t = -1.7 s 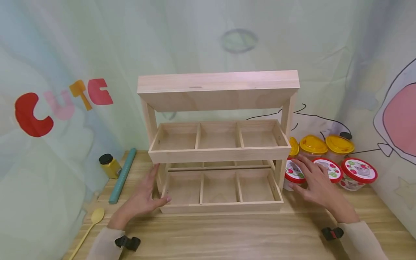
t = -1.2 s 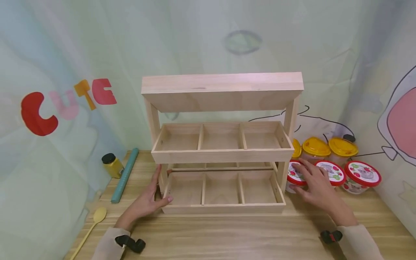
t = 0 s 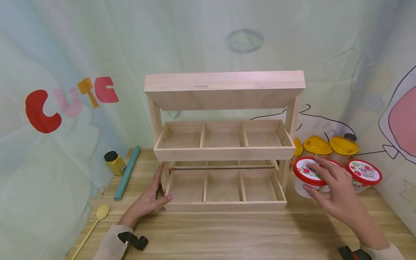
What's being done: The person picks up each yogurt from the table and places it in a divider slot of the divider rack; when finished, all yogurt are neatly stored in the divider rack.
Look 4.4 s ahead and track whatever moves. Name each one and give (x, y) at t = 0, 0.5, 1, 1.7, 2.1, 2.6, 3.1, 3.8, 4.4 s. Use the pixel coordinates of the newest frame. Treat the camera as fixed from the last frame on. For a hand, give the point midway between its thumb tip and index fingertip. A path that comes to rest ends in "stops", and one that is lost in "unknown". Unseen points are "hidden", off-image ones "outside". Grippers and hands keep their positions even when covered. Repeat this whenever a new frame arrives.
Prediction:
red-lidded yogurt cup: (309, 176) (294, 182) (272, 184) (248, 182) (234, 180) (218, 180) (205, 179) (188, 181) (186, 183)
right hand: (296, 178) (282, 184) (260, 186) (237, 183) (223, 181) (208, 181) (194, 180) (177, 184) (175, 189)

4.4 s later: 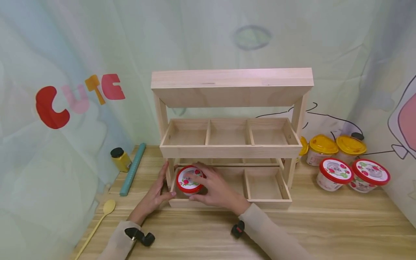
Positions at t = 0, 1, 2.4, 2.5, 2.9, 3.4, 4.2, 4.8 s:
right hand: (180, 186) (217, 178) (279, 179) (284, 178) (298, 169) (311, 164) (311, 168) (313, 168)

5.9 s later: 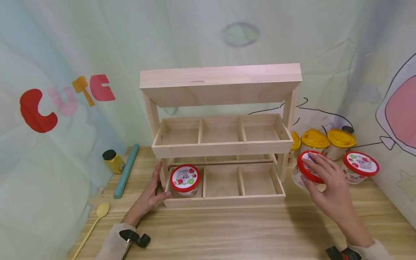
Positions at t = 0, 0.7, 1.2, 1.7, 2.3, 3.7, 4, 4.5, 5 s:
red-lidded yogurt cup: (311, 170) (287, 177) (268, 176) (248, 174) (233, 173) (226, 176) stops
right hand: (293, 170) (271, 176) (253, 175) (232, 173) (218, 171) (226, 179) (241, 178) (268, 178) (294, 169)

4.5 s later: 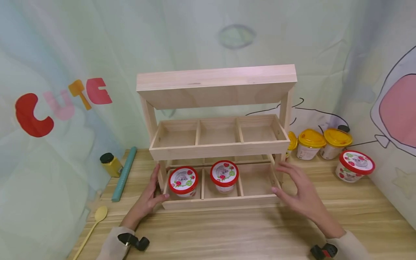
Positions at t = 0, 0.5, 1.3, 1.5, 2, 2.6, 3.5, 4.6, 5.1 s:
red-lidded yogurt cup: (355, 166) (355, 166) (355, 166) (354, 166) (353, 166) (351, 165) (351, 167) (339, 161) (331, 169)
right hand: (266, 178) (291, 169) (317, 160) (325, 158) (334, 156) (334, 158) (337, 161) (324, 157) (315, 163)

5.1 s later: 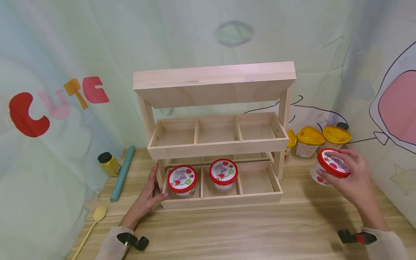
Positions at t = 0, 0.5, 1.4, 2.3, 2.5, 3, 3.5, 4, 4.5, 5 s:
red-lidded yogurt cup: (330, 167) (319, 172) (281, 176) (257, 173) stops
right hand: (315, 161) (301, 169) (264, 175) (241, 175) (240, 177) (243, 175) (256, 173) (276, 170) (281, 151) (275, 143)

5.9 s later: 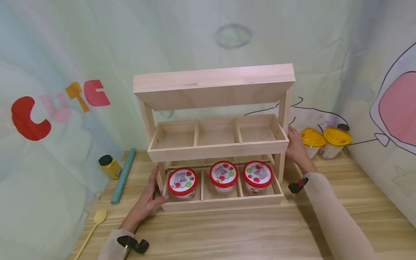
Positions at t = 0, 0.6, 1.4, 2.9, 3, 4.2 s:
yellow-lidded yogurt cup: (288, 143) (291, 144) (306, 141) (307, 117) (303, 116) (237, 120)
right hand: (269, 135) (273, 137) (289, 133) (288, 109) (284, 108) (221, 112)

